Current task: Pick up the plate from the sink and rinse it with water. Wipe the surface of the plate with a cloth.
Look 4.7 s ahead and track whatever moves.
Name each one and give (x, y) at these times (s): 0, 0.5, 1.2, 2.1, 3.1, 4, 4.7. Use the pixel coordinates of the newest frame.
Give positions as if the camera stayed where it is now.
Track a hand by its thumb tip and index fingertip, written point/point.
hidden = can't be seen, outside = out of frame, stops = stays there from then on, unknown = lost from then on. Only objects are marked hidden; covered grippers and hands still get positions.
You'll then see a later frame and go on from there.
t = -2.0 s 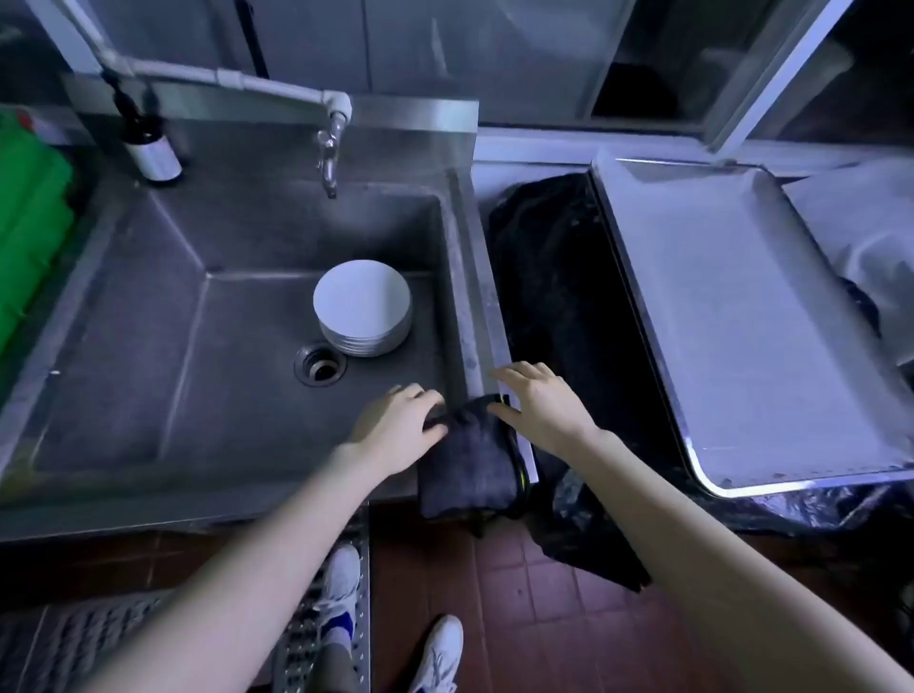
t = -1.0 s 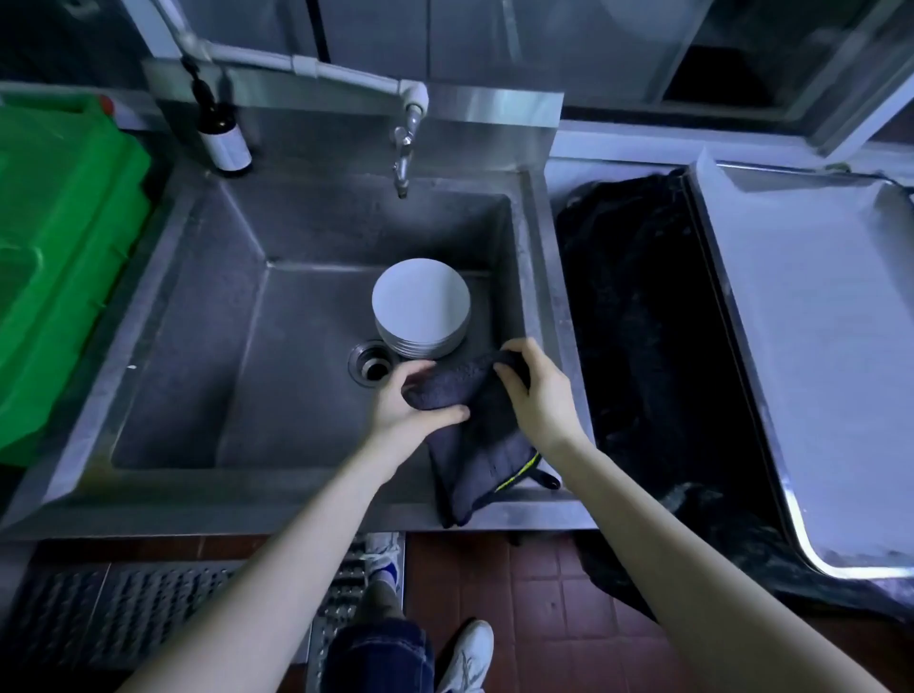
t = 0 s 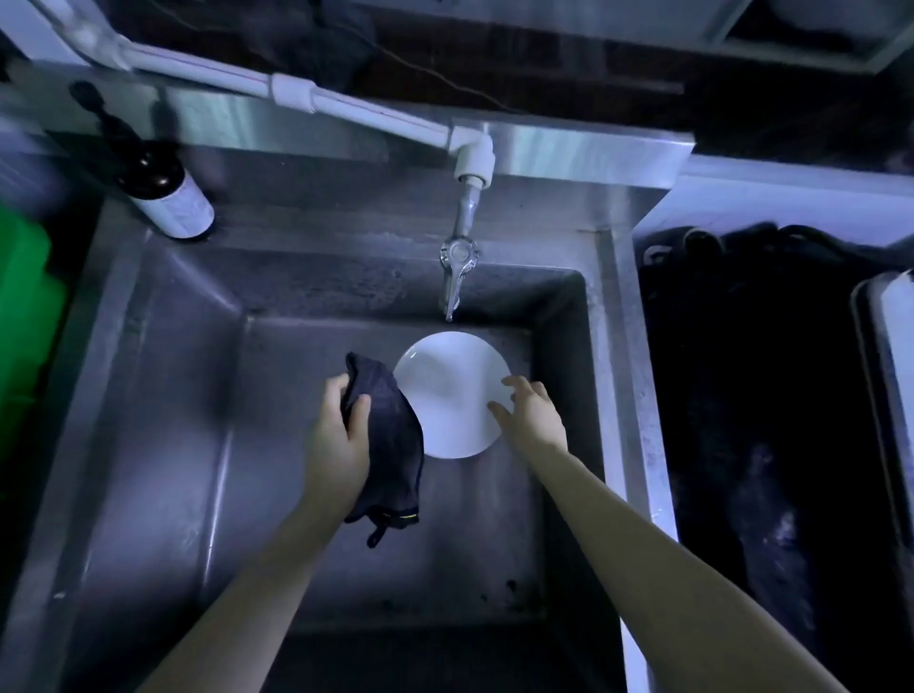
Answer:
dark grey and yellow cloth: (386, 440) (403, 416) (414, 414) (327, 502) (155, 457) (410, 669) (432, 496)
white round plate: (453, 394) (453, 396) (457, 398) (366, 473) (270, 572) (484, 542) (524, 561)
left hand: (360, 397)/(362, 381) (384, 383)/(387, 371) (398, 380)/(401, 365) (355, 500)/(373, 440) (317, 463)/(318, 357) outside/(569, 589) (582, 482)/(661, 372)
right hand: (492, 400)/(505, 377) (488, 400)/(506, 371) (490, 403)/(513, 380) (413, 501)/(414, 461) (378, 492)/(372, 525) (695, 475)/(598, 511) (734, 488)/(625, 505)

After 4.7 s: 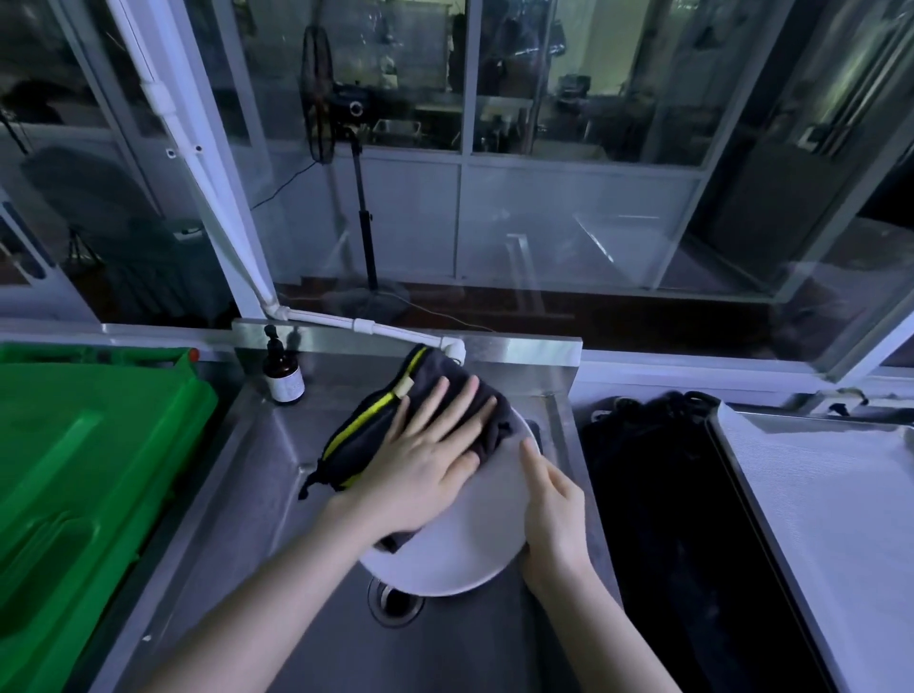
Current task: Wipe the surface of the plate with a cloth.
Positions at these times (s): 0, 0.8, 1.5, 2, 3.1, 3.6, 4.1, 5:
dark grey and yellow cloth: (407, 429) (417, 485) (417, 490) (423, 491) (421, 493) (438, 496) (419, 499) (425, 512)
white round plate: (451, 493) (491, 480) (485, 485) (469, 442) (484, 484) (482, 457) (480, 521) (467, 466)
left hand: (472, 449)/(492, 397) (430, 425)/(420, 408) (432, 427)/(416, 405) (393, 412)/(393, 419) (428, 420)/(411, 403) (408, 416)/(399, 422) (448, 436)/(446, 410) (389, 436)/(388, 442)
right hand: (521, 435)/(503, 476) (540, 407)/(527, 433) (523, 405)/(546, 450) (529, 400)/(517, 419) (538, 403)/(575, 447) (556, 402)/(551, 447) (475, 415)/(506, 447) (532, 413)/(533, 457)

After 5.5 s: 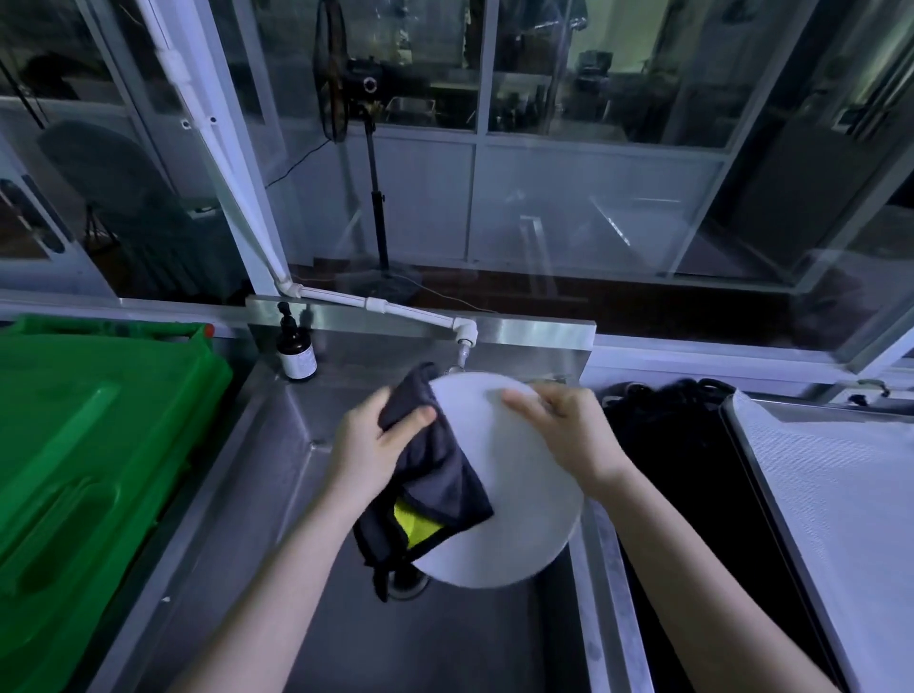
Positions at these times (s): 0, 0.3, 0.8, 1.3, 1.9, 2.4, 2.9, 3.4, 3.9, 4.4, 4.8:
dark grey and yellow cloth: (424, 479) (418, 480) (434, 485) (420, 479) (412, 495) (410, 498) (423, 500) (377, 463) (345, 411) (434, 370) (457, 371)
white round plate: (486, 480) (462, 450) (472, 438) (480, 491) (481, 508) (466, 468) (460, 457) (433, 419) (462, 421) (464, 426) (476, 385)
left hand: (427, 408)/(421, 405) (396, 399)/(389, 408) (400, 408)/(397, 413) (440, 415)/(427, 407) (435, 429)/(435, 372) (402, 424)/(382, 376) (397, 431)/(373, 397) (362, 396)/(361, 374) (296, 363)/(269, 343) (452, 368)/(453, 320) (477, 380)/(486, 328)
right hand: (500, 387)/(523, 425) (518, 384)/(520, 408) (544, 383)/(535, 421) (486, 405)/(501, 436) (491, 405)/(486, 412) (516, 413)/(522, 407) (533, 422)/(521, 408) (482, 465)/(459, 444) (484, 460)/(481, 465) (469, 432)/(466, 442) (494, 404)/(488, 415)

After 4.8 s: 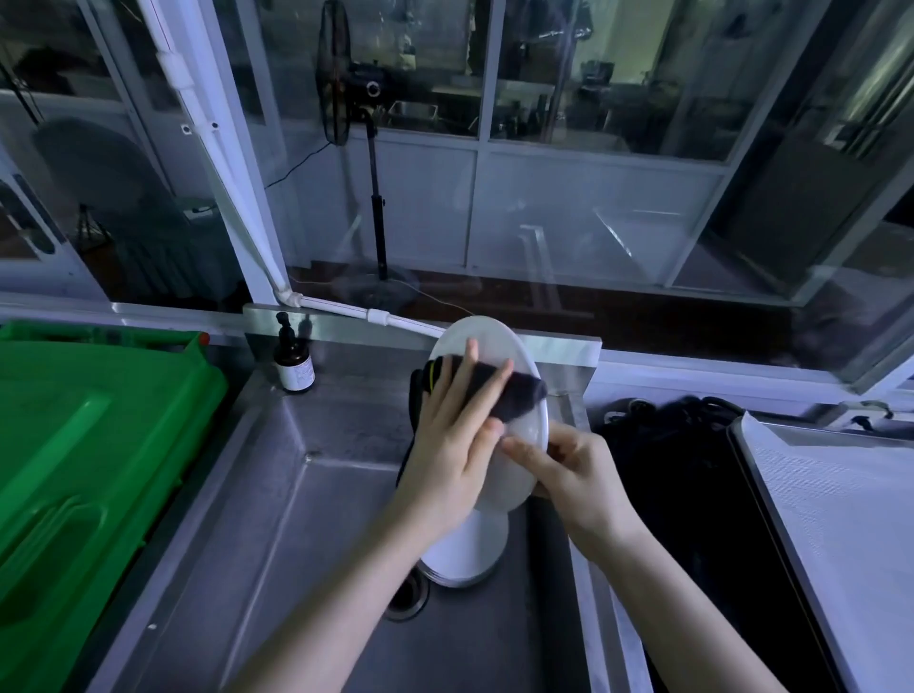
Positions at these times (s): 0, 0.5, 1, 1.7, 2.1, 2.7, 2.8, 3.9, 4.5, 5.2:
dark grey and yellow cloth: (468, 400) (479, 404) (460, 445) (437, 444) (423, 427) (440, 428) (424, 432) (429, 462) (425, 511) (406, 589)
white round plate: (488, 414) (496, 425) (522, 383) (497, 418) (478, 449) (474, 462) (481, 457) (472, 488) (494, 473) (510, 551)
left hand: (489, 410)/(500, 355) (503, 408)/(526, 355) (469, 453)/(473, 403) (457, 403)/(467, 369) (470, 388)/(484, 342) (473, 364)/(497, 336) (447, 365)/(462, 335) (452, 383)/(474, 360) (441, 455)/(455, 414) (441, 533)/(449, 516)
right hand: (507, 437)/(499, 447) (511, 443)/(504, 454) (566, 407)/(545, 396) (528, 438)/(508, 428) (518, 459)/(500, 456) (515, 468)/(495, 471) (527, 462)/(505, 462) (509, 488)/(498, 486) (523, 490)/(504, 483) (513, 578)/(517, 602)

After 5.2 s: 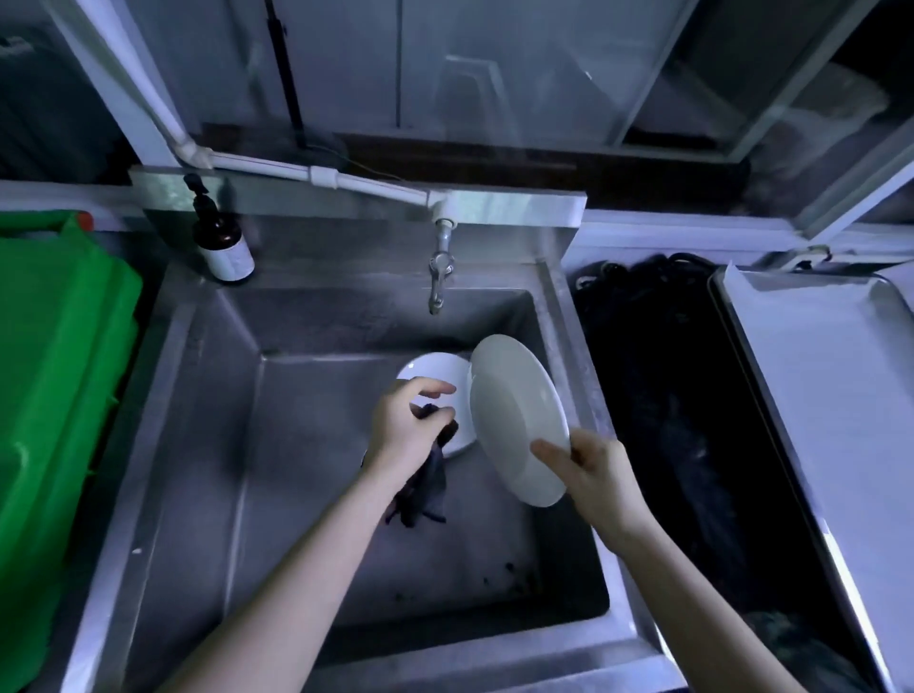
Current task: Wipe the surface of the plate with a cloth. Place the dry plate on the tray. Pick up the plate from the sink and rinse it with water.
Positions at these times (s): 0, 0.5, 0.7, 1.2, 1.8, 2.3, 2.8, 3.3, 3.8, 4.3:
dark grey and yellow cloth: (421, 472) (498, 473) (554, 485) (788, 495) (763, 482) (803, 489) (746, 442) (468, 395) (393, 394) (410, 411)
white round plate: (518, 420) (561, 400) (609, 390) (788, 412) (827, 442) stops
left hand: (448, 413)/(458, 396) (535, 390)/(516, 342) (568, 392)/(588, 350) (793, 410)/(815, 364) (812, 439)/(821, 410) (843, 427)/(853, 403) (704, 433)/(754, 368) (489, 347)/(477, 305) (380, 343)/(353, 354) (405, 383)/(410, 376)
right hand: (534, 445)/(545, 467) (604, 466)/(578, 429) (665, 451)/(637, 420) (895, 468)/(890, 436) outside (909, 469)/outside (759, 420)/(751, 407) (496, 373)/(483, 342) (457, 358)/(444, 350) (480, 395)/(487, 373)

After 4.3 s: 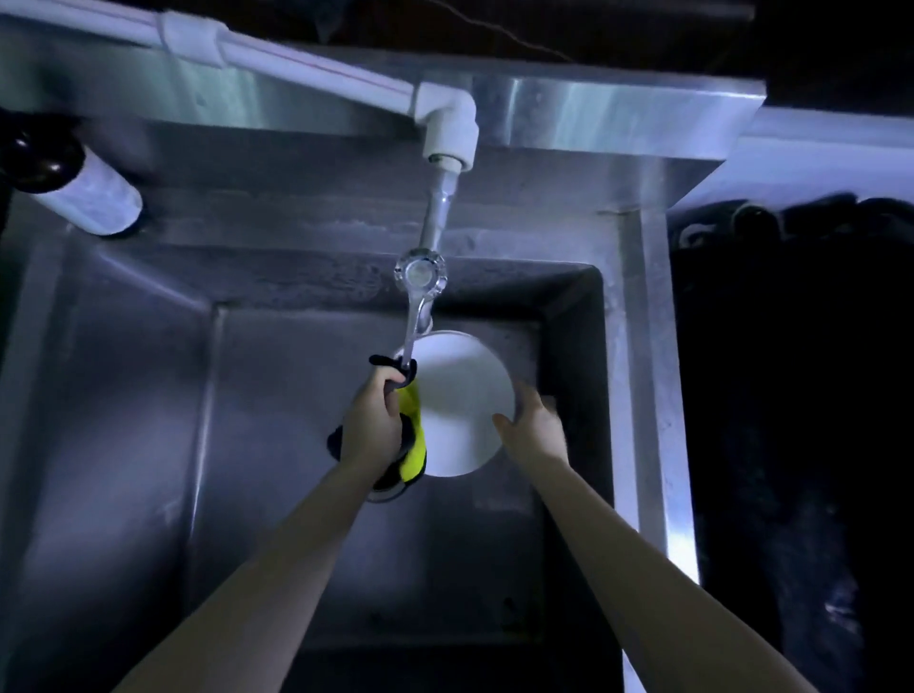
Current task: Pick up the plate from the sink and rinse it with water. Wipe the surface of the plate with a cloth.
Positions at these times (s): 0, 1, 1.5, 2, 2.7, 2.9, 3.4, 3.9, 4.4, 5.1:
dark grey and yellow cloth: (393, 436) (385, 421) (320, 474) outside outside outside hidden hidden outside outside
white round plate: (447, 403) (441, 406) (449, 451) (455, 679) hidden hidden hidden hidden hidden hidden
left hand: (389, 392)/(398, 380) (412, 413)/(426, 383) (291, 497)/(300, 440) outside outside outside unknown
right hand: (498, 417)/(514, 376) (497, 418)/(498, 399) (521, 466)/(511, 426) outside/(595, 673) unknown

